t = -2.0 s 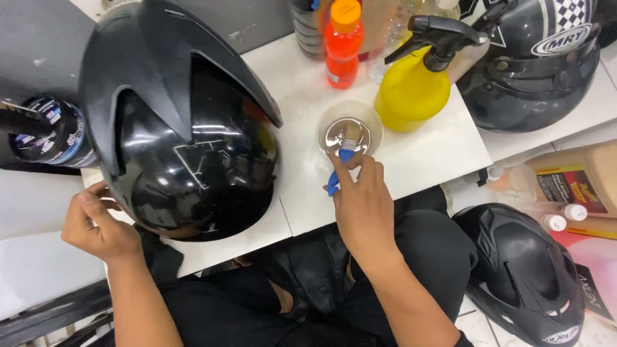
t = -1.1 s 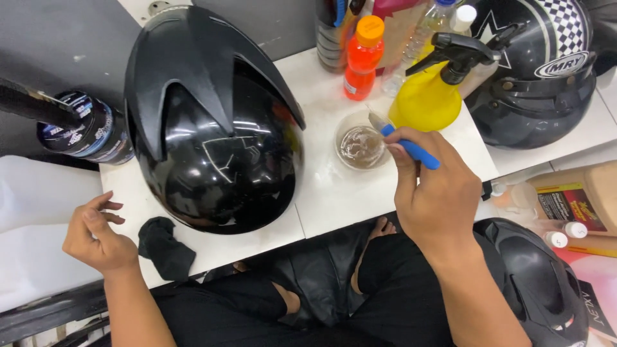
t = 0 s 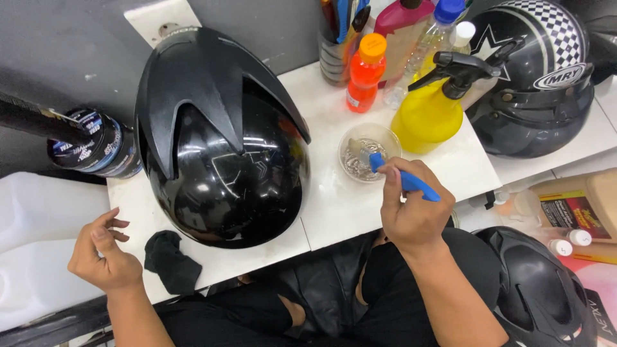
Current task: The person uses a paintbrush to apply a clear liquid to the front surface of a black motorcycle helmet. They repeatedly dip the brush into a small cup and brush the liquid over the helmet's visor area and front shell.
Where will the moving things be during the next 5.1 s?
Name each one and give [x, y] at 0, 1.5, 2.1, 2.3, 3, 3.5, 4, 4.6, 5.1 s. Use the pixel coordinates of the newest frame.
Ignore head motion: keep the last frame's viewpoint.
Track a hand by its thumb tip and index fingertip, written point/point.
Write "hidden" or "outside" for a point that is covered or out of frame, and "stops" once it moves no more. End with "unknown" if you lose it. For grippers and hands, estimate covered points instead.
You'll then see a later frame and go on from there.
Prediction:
blue-handled paintbrush: [388, 169] [382, 163] [374, 166] [373, 171] [389, 164] [385, 164] [390, 170] [376, 165] [374, 174]
right hand: [390, 171]/[385, 174] [380, 173]/[379, 162] [373, 170]/[372, 162] [369, 170]/[367, 166] [390, 175]/[383, 164] [386, 172]/[378, 164] [392, 179]/[384, 172] [372, 169]/[376, 171] [371, 174]/[369, 171]

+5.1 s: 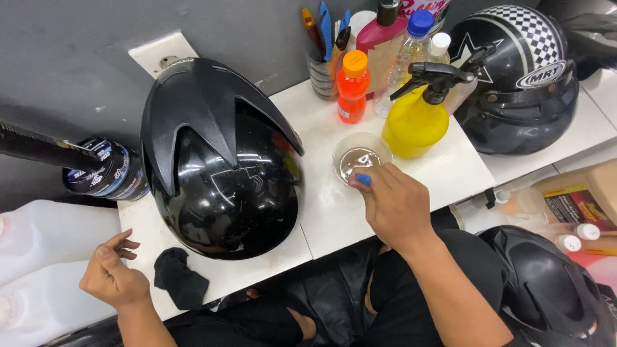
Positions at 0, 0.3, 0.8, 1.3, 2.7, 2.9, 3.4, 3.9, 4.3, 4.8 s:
blue-handled paintbrush: [361, 178] [366, 178] [344, 219] [219, 207] [216, 210] [253, 261] [214, 206] [241, 238] [249, 251] [219, 212]
left hand: [99, 250]/[128, 234] [96, 252]/[126, 236] [102, 260]/[133, 237] [80, 270]/[121, 249] [112, 258]/[146, 243] [103, 265]/[140, 247] [109, 263]/[146, 248] stops
right hand: [358, 178]/[356, 176] [364, 188]/[360, 180] [346, 256]/[342, 227] [215, 244]/[223, 212] [219, 238]/[222, 222] [259, 301]/[260, 279] [217, 232]/[221, 216] [249, 272]/[250, 255] [261, 280]/[253, 269] [226, 237]/[224, 228]

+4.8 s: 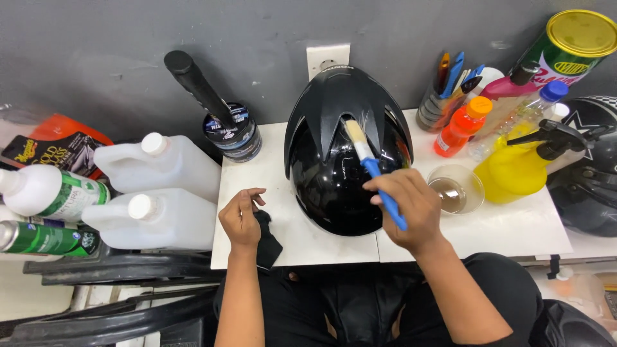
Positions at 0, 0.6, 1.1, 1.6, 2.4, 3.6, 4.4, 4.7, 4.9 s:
blue-handled paintbrush: [373, 172] [373, 204] [368, 261] [377, 247] [374, 216] [366, 192] [380, 220] [391, 189] [379, 236]
left hand: [243, 193]/[264, 192] [240, 192]/[263, 193] [241, 194]/[264, 192] [242, 194]/[263, 192] [240, 191]/[265, 191] [240, 192]/[261, 193] [245, 224]/[244, 226] [247, 233]/[245, 235] [253, 232]/[252, 233]
right hand: [375, 192]/[369, 186] [371, 233]/[365, 219] [372, 290]/[367, 280] [378, 280]/[372, 270] [369, 243]/[367, 239] [355, 220]/[357, 209] [368, 246]/[376, 240] [373, 219]/[383, 209] [359, 264]/[370, 255]

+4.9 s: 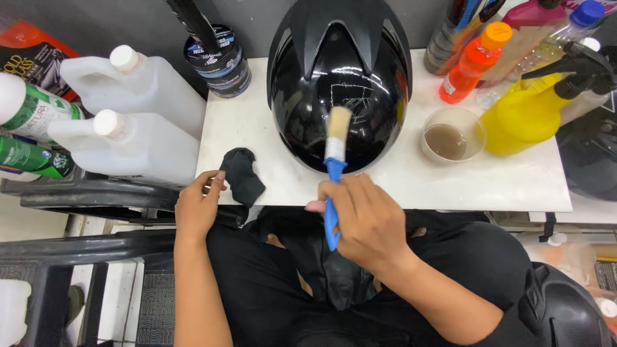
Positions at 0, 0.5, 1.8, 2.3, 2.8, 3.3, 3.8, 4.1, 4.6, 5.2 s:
blue-handled paintbrush: [335, 174] [363, 167] [365, 161] [374, 140] [373, 150] [377, 155] [382, 154] [394, 152] [383, 155] [365, 143]
left hand: [220, 172]/[221, 176] [195, 164]/[213, 173] [201, 162]/[220, 173] [202, 161]/[221, 173] [205, 160]/[223, 173] [205, 161]/[224, 174] [205, 161]/[225, 174] [205, 160]/[225, 172] [202, 158]/[224, 171] [200, 157]/[221, 169]
right hand: [310, 200]/[325, 194] [337, 186]/[348, 181] [345, 187]/[351, 183] [351, 163]/[359, 164] [349, 176]/[357, 177] [353, 181]/[364, 181] [353, 178]/[365, 176] [362, 159]/[377, 169] [350, 167]/[367, 170] [339, 166]/[352, 164]

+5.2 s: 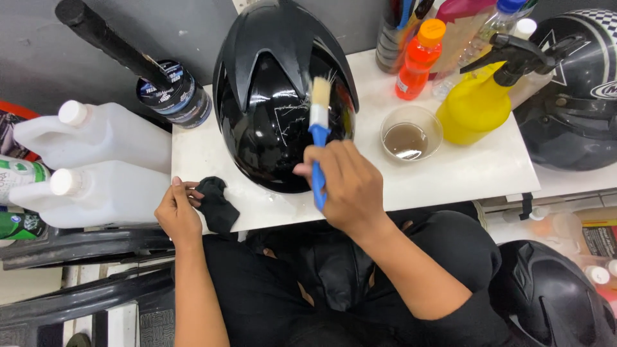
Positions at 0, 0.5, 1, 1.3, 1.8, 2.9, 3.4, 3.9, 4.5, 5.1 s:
blue-handled paintbrush: [318, 139] [341, 140] [350, 134] [344, 143] [355, 144] [344, 157] [308, 182] [288, 168] [281, 150] [261, 174]
left hand: [173, 178]/[198, 186] [175, 180]/[199, 187] [171, 178]/[197, 184] [170, 175]/[198, 180] [173, 175]/[200, 182] [169, 177]/[198, 182] [166, 177]/[196, 183] [165, 180]/[197, 185] [169, 180]/[200, 185] [198, 118]/[192, 94]
right hand: [296, 165]/[311, 161] [311, 157]/[328, 156] [329, 140]/[343, 145] [334, 149]/[336, 156] [346, 152]/[344, 159] [338, 165]/[335, 176] [299, 207]/[310, 207] [287, 185]/[293, 193] [278, 168]/[284, 180] [257, 195]/[268, 201]

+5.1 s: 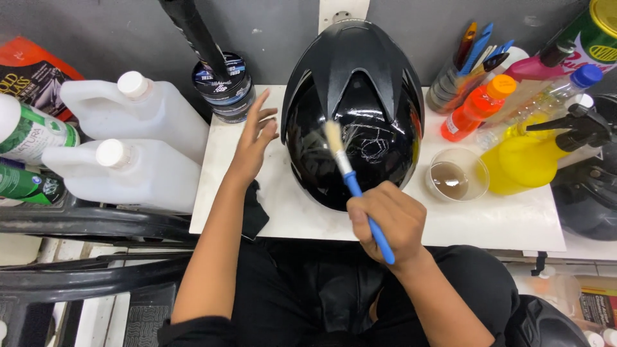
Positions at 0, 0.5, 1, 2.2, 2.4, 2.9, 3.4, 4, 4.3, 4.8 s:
blue-handled paintbrush: [354, 188] [352, 199] [368, 192] [393, 194] [386, 187] [372, 149] [361, 126] [378, 120] [363, 129] [391, 131]
glossy black Honda helmet: [353, 116] [356, 117] [358, 120] [358, 128] [359, 128] [361, 129] [359, 128] [383, 123] [383, 123] [372, 130]
left hand: [274, 117]/[265, 92] [295, 97]/[293, 92] [296, 106]/[293, 115] [297, 86]/[288, 120] [299, 85]/[287, 119] [305, 82]/[293, 89] [304, 81]/[312, 109] [298, 109]/[300, 107] [331, 205]/[344, 215] [304, 187]/[334, 187]
right hand: [353, 209]/[349, 216] [354, 216]/[348, 226] [377, 207]/[369, 220] [408, 210]/[390, 223] [398, 205]/[382, 217] [375, 163]/[362, 178] [364, 138]/[353, 151] [377, 129]/[367, 141] [353, 143]/[354, 148] [389, 142]/[377, 152]

